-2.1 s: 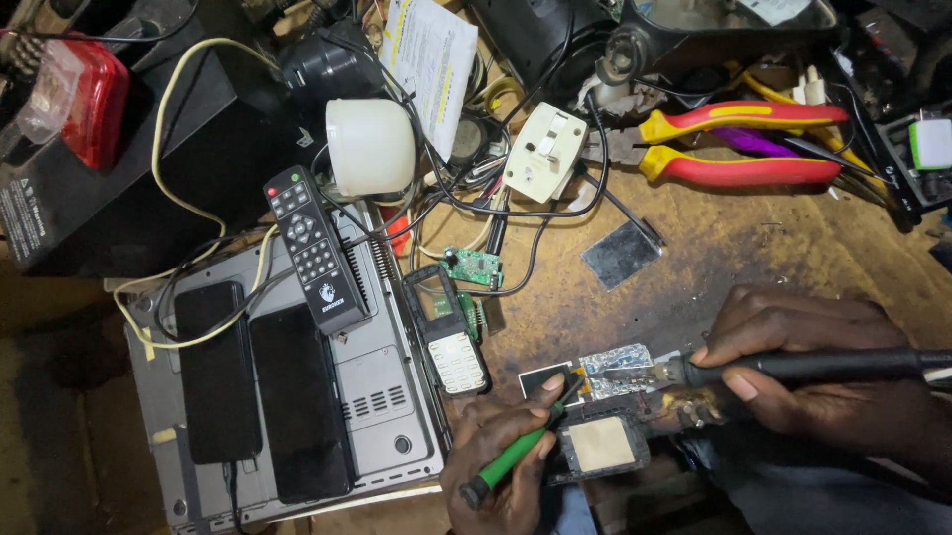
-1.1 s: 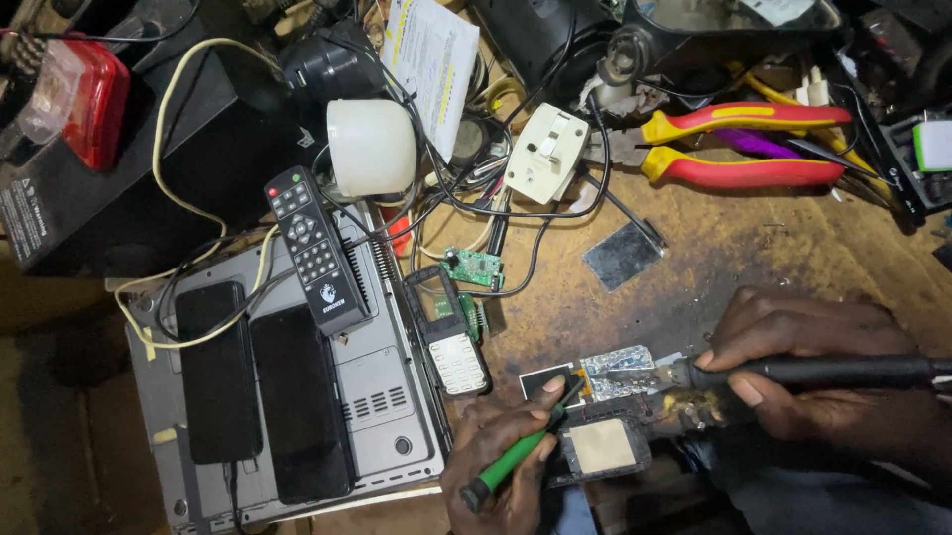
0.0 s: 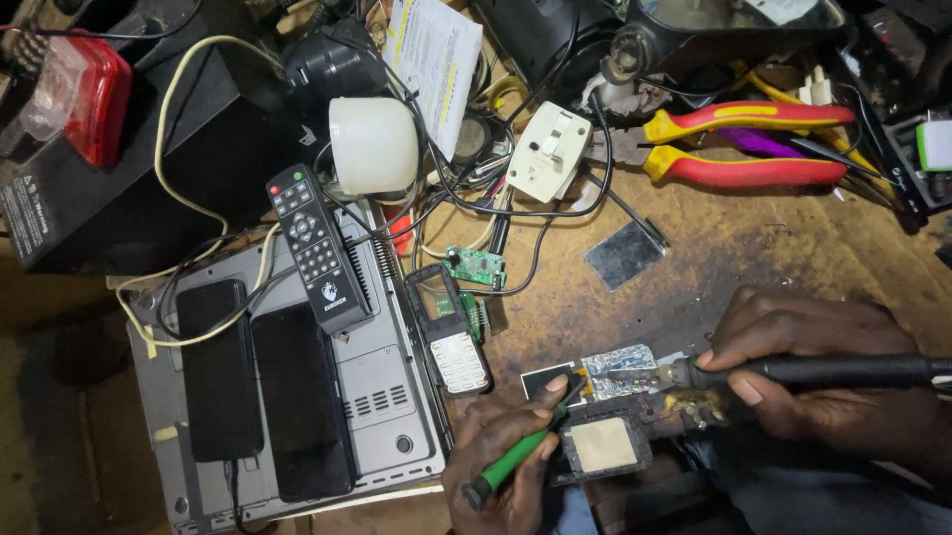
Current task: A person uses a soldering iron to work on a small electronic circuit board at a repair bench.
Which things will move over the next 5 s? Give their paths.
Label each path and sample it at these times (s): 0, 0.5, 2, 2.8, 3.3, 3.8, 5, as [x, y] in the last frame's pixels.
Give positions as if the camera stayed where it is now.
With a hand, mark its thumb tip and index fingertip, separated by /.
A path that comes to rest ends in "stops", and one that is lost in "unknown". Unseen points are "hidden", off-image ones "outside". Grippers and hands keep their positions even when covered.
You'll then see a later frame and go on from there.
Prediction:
black-handled soldering iron: [779, 370] [781, 369] [779, 366] [938, 293] [905, 300] [877, 305] outside
right hand: [732, 380]/[709, 368] [735, 377]/[711, 365] [738, 375]/[710, 361] outside/[913, 285] [920, 264]/[877, 294] [908, 265]/[879, 287] outside/[942, 244]

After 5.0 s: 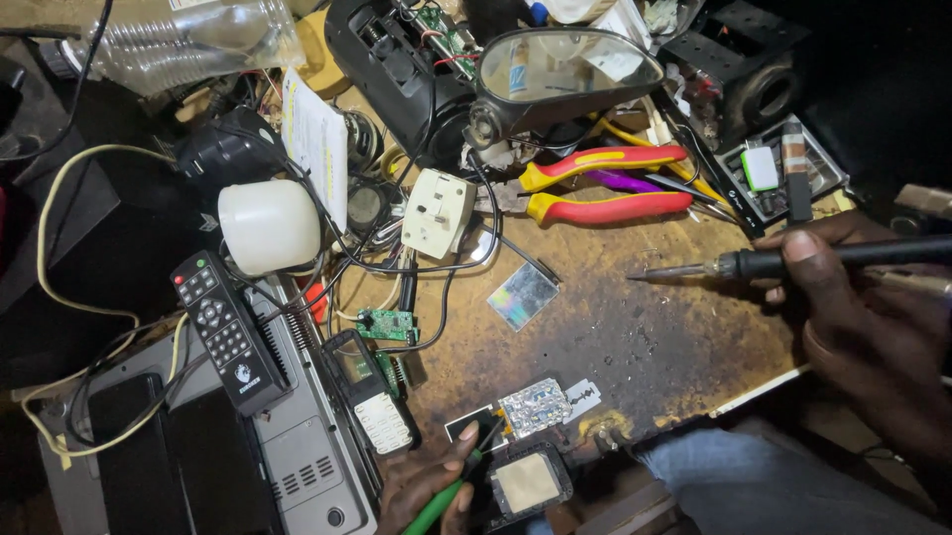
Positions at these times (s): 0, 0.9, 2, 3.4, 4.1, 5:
black-handled soldering iron: [781, 263] [779, 264] [775, 262] [773, 264] [680, 310] [626, 337]
green precision screwdriver: [451, 487] [448, 493] [448, 493] [447, 494] [432, 503] [421, 501]
left hand: [470, 488]/[459, 458] [466, 481]/[459, 450] [467, 480]/[460, 454] [467, 483]/[457, 448] [454, 480]/[455, 466] [444, 479]/[443, 458]
right hand: [804, 237]/[760, 261] [804, 245]/[750, 257] [796, 240]/[752, 255] [802, 260]/[748, 255] [669, 316]/[642, 304] [609, 342]/[594, 342]

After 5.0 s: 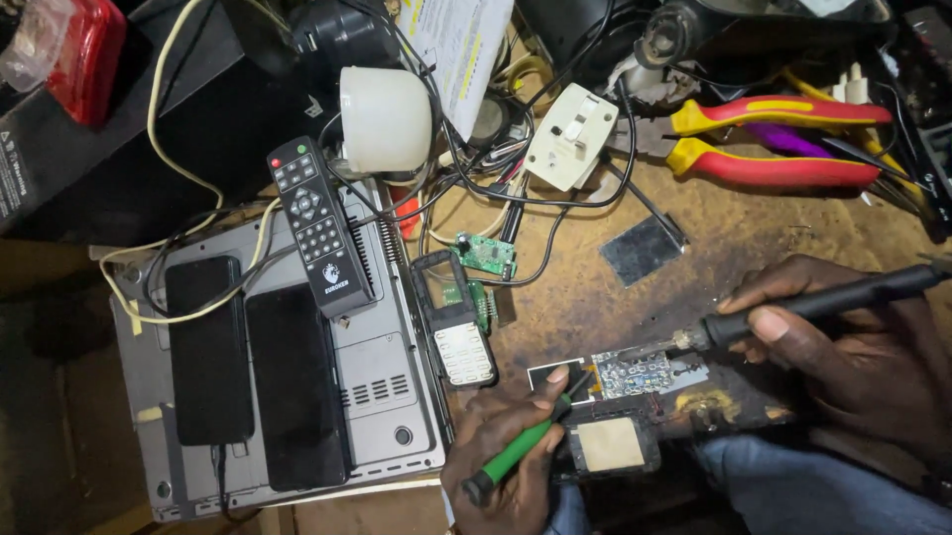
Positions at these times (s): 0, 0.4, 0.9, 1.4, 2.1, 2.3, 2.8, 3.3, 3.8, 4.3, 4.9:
black-handled soldering iron: [778, 314] [773, 317] [773, 319] [772, 318] [773, 321] [771, 322] [773, 320] [777, 322] [777, 328] [782, 349] [784, 348]
right hand: [760, 315]/[728, 314] [753, 322]/[726, 315] [754, 322]/[726, 317] [750, 325]/[724, 319] [749, 328]/[723, 324] [748, 331]/[721, 322] [751, 329]/[727, 324] [752, 332]/[726, 323] [749, 341]/[724, 328] [752, 362]/[726, 349] [764, 359]/[729, 345]

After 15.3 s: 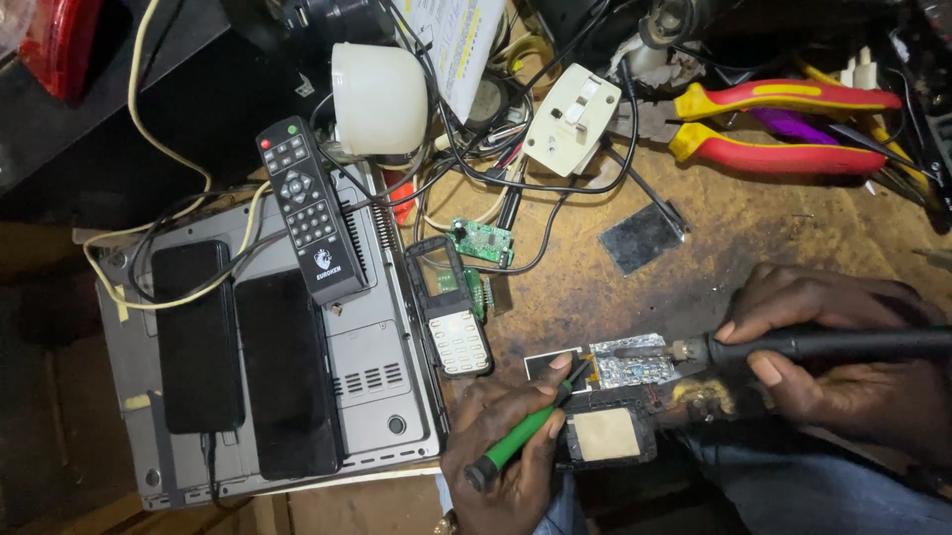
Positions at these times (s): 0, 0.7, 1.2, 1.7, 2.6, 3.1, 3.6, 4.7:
left hand: [554, 409]/[550, 383] [551, 410]/[548, 386] [548, 414]/[550, 391] [552, 413]/[549, 388] [562, 418]/[561, 401] [554, 417]/[550, 393] stops
right hand: [758, 361]/[726, 339] [765, 354]/[730, 335] [760, 353]/[726, 331] [759, 359]/[729, 343] [777, 354]/[741, 332] [764, 359]/[733, 342] stops

